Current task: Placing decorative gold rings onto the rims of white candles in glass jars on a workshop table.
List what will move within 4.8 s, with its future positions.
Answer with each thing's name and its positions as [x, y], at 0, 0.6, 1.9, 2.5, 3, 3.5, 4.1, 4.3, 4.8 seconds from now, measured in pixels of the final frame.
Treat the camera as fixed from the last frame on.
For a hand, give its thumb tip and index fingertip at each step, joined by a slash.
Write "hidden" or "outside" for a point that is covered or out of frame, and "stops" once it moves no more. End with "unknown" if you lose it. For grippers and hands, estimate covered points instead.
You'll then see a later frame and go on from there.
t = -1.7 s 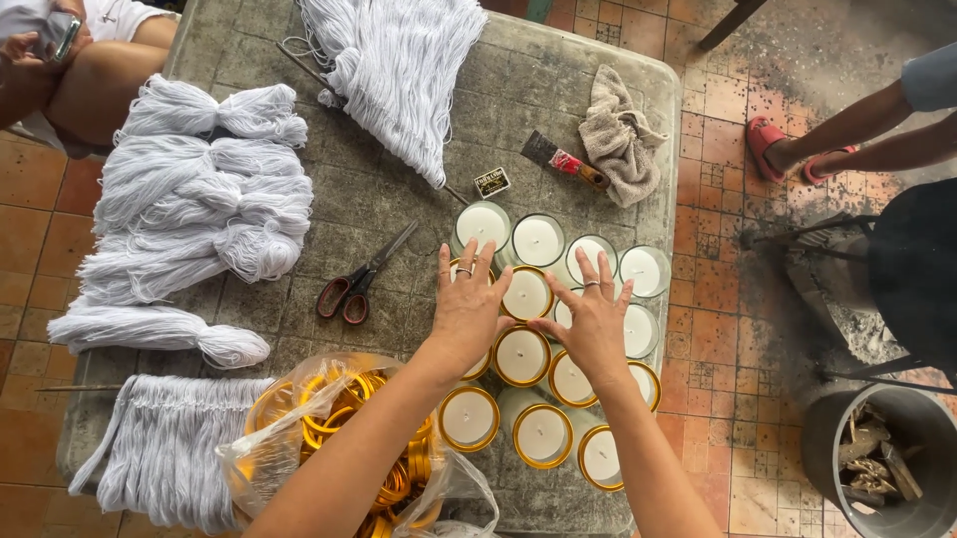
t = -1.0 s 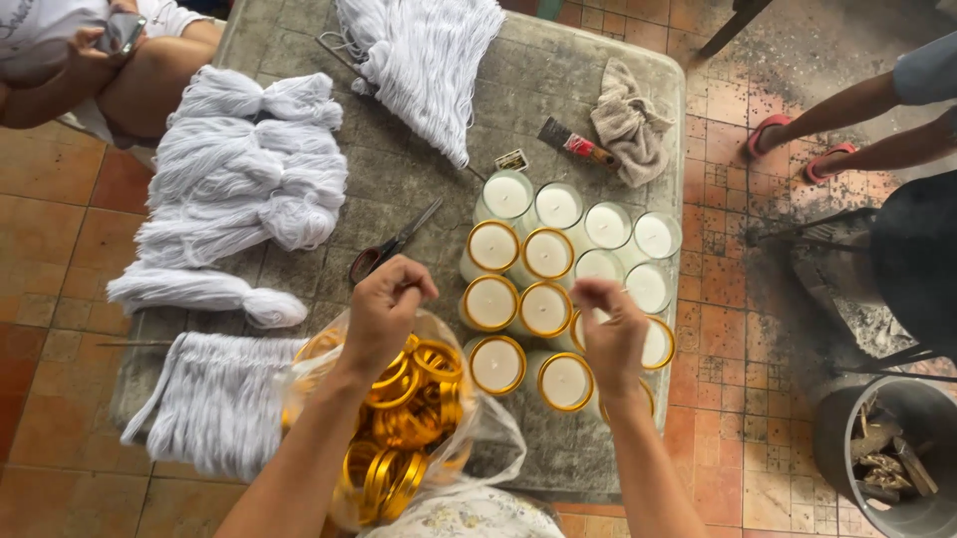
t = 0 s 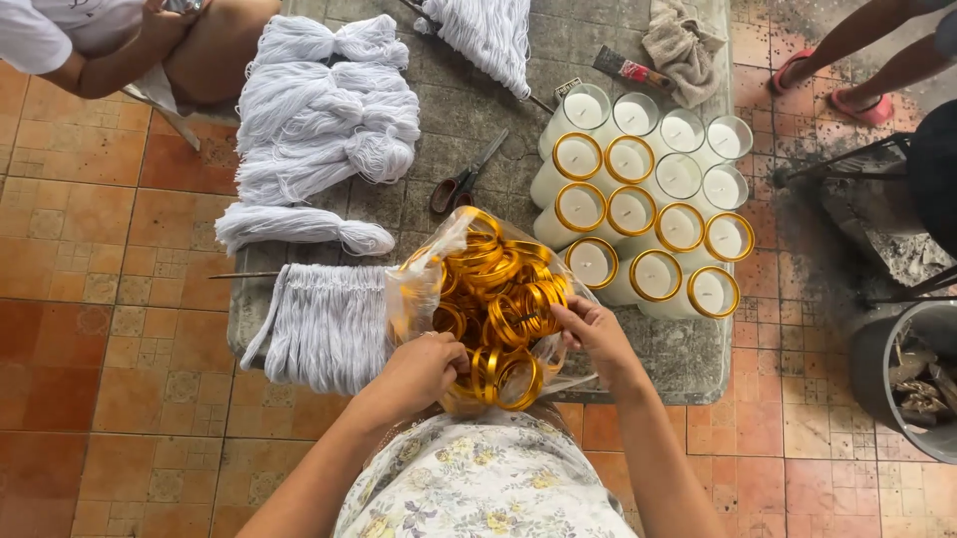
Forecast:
plastic bag of gold rings: [481, 314] [485, 314] [482, 286] stops
gold ring: hidden [552, 273] [777, 182] [725, 189] [723, 187] [723, 187] [731, 182] stops
gold ring: hidden hidden [686, 163] [649, 155] [685, 172] [677, 178] stops
left hand: [448, 369]/[454, 374] [456, 353]/[462, 356] [757, 133]/[717, 121] [722, 116]/[677, 105] [725, 174]/[734, 109] [724, 183]/[711, 125] [704, 146]/[690, 137] [697, 140]/[690, 143] [694, 142]/[688, 141]
right hand: [554, 309]/[552, 307] [545, 291]/[560, 286] [785, 181]/[832, 134] [730, 187]/[764, 146] [725, 185]/[762, 147] [720, 185]/[753, 155] [718, 177]/[727, 147] stops

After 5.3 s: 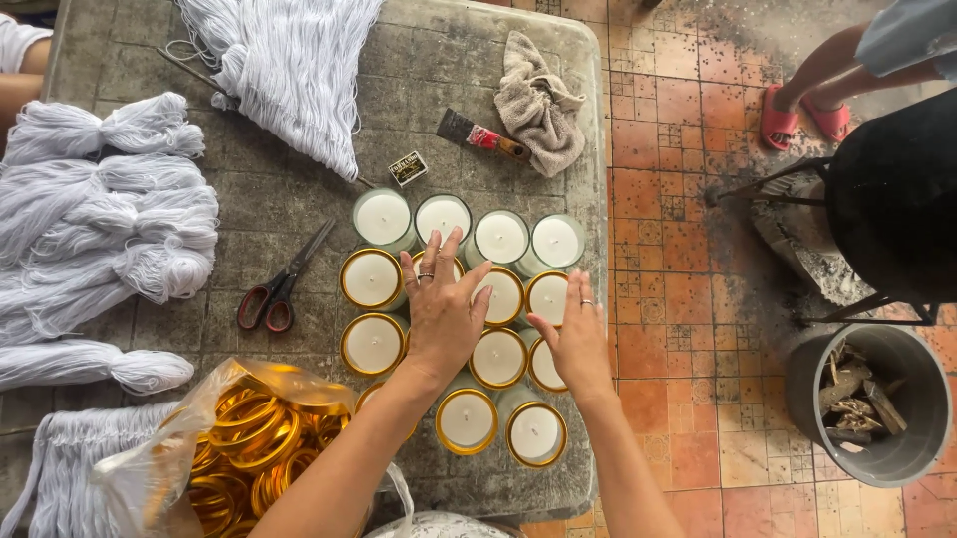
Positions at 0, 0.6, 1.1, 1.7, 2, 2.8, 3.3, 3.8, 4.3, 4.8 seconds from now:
plastic bag of gold rings: [254, 448] [254, 448] [271, 470] [286, 472] [292, 472] [268, 428] stops
gold ring: hidden hidden hidden hidden [261, 510] outside outside [598, 324] [583, 232] [578, 232]
gold ring: hidden hidden hidden hidden [275, 508] outside outside [662, 322] [634, 231] [631, 238]
gold ring: hidden hidden hidden hidden [280, 515] outside outside [665, 324] [637, 233] [636, 239]
left hand: [490, 288]/[490, 267] [251, 469]/[271, 490] outside/[293, 528] [333, 471]/[345, 458] [264, 524]/[256, 505] outside outside [600, 370]/[599, 277] [585, 262]/[585, 199] [570, 216]/[556, 204]
right hand: [525, 312]/[574, 271] outside/[302, 527] outside outside outside outside outside [680, 298]/[671, 293] [621, 227]/[617, 224] [595, 239]/[619, 222]

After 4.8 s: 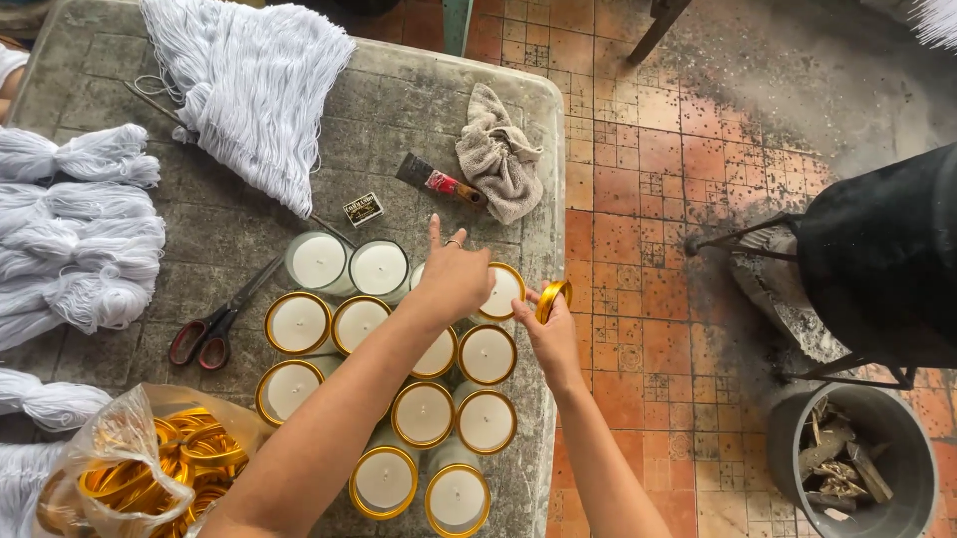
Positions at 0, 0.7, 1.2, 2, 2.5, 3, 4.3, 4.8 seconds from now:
gold ring: [553, 299] [560, 306] [563, 304] [429, 266] [435, 284] [444, 279] [451, 316] [428, 351]
gold ring: [558, 300] [565, 308] [568, 305] [537, 288] [508, 245] [502, 253] [494, 328] [478, 356]
left hand: [491, 273]/[482, 260] [491, 283]/[501, 260] [489, 281]/[498, 254] [432, 307]/[436, 229] [442, 269]/[428, 252] [434, 256]/[435, 254] [425, 295]/[439, 289] [410, 308]/[428, 316]
right hand: [512, 299]/[546, 281] [525, 301]/[556, 286] [526, 295]/[554, 284] [529, 275]/[521, 259] [449, 295]/[482, 236] [442, 301]/[473, 242] [490, 317]/[480, 301] [459, 354]/[453, 338]

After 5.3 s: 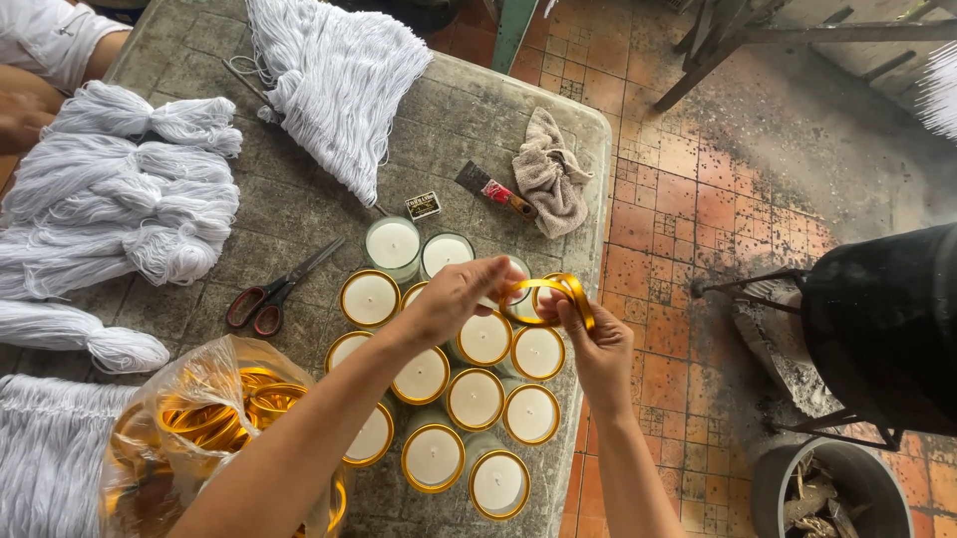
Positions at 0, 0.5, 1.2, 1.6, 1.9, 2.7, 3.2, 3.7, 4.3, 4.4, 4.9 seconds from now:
gold ring: [531, 294] [514, 274] [510, 276] [510, 276] [510, 277] [501, 284] stops
gold ring: [576, 302] [552, 279] [574, 256] [562, 259] [554, 253] [448, 252] [446, 261] stops
left hand: [509, 257]/[523, 281] [531, 303]/[531, 233] [524, 310]/[519, 245] [509, 302]/[510, 247] [512, 304]/[509, 250] [437, 238]/[439, 228] [431, 243]/[423, 235] [432, 247]/[430, 245] [430, 248]/[425, 243] [433, 247]/[428, 241] [434, 244]/[430, 236]
right hand: [561, 306]/[549, 294] [532, 296]/[532, 278] [532, 277]/[544, 249] [526, 281]/[529, 263] [528, 281]/[529, 267] [468, 255]/[478, 210] [447, 296]/[441, 210] [445, 299]/[443, 228] [453, 278]/[450, 230] [452, 276]/[450, 230] [460, 266]/[469, 260]

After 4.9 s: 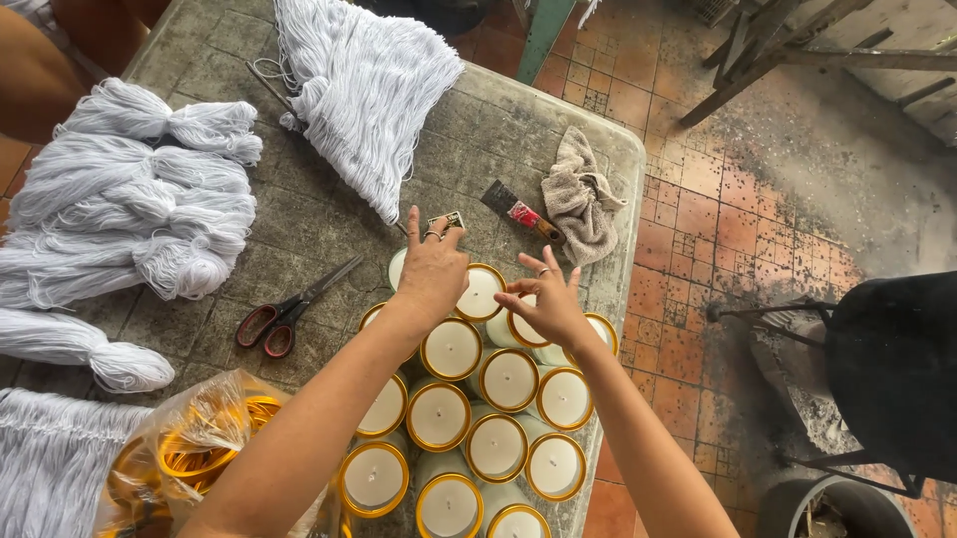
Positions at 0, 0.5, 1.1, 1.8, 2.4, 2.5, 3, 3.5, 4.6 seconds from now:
plastic bag of gold rings: [209, 456] [209, 456] [209, 456] [225, 491] [254, 532] [248, 535] [261, 529] [250, 535] outside
left hand: [466, 273]/[462, 264] [466, 302]/[474, 263] [412, 362]/[410, 315] outside outside outside outside/[238, 533] outside outside
right hand: [494, 299]/[502, 292] [477, 315]/[475, 260] [479, 353]/[491, 290] outside outside outside outside outside outside

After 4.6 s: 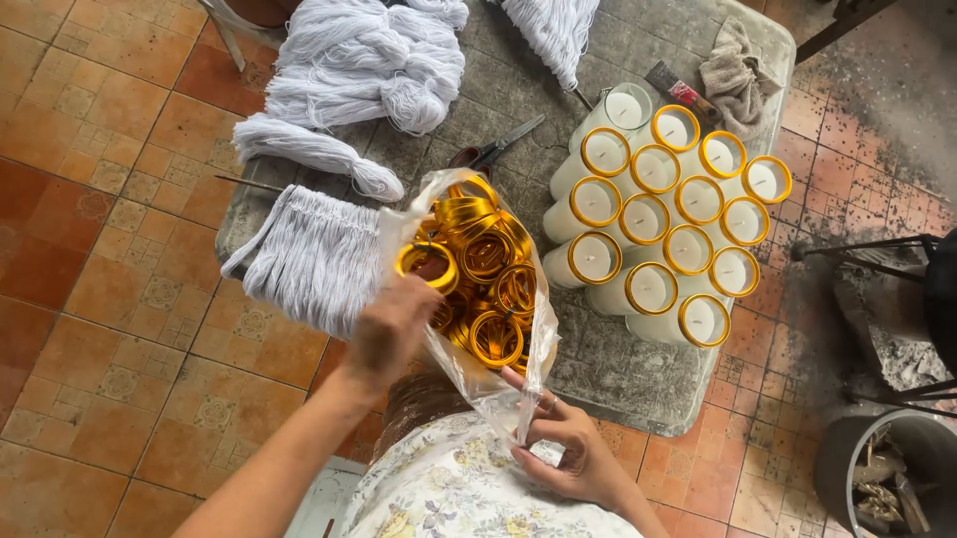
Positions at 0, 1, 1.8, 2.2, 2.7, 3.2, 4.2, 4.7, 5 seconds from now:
plastic bag of gold rings: [476, 287] [465, 293] [483, 287] [508, 283] [513, 287] [522, 297] [543, 289] [544, 285] [534, 287]
tangled bunch of gold rings: hidden hidden [471, 301] [471, 319] [545, 330] [500, 253] [462, 233] [506, 227] [507, 234]
left hand: [439, 303]/[437, 297] [440, 318]/[442, 294] [469, 319]/[458, 311] [458, 327]/[466, 319] [562, 351]/[556, 329] [489, 270]/[483, 232] [435, 249]/[436, 230] [497, 235]/[495, 211] [469, 226]/[490, 213]
right hand: [510, 450]/[525, 463] [527, 439]/[528, 452] [574, 419]/[574, 428] [606, 407]/[627, 423] [593, 390]/[603, 398] [621, 384]/[650, 400] [640, 377]/[630, 398] stops

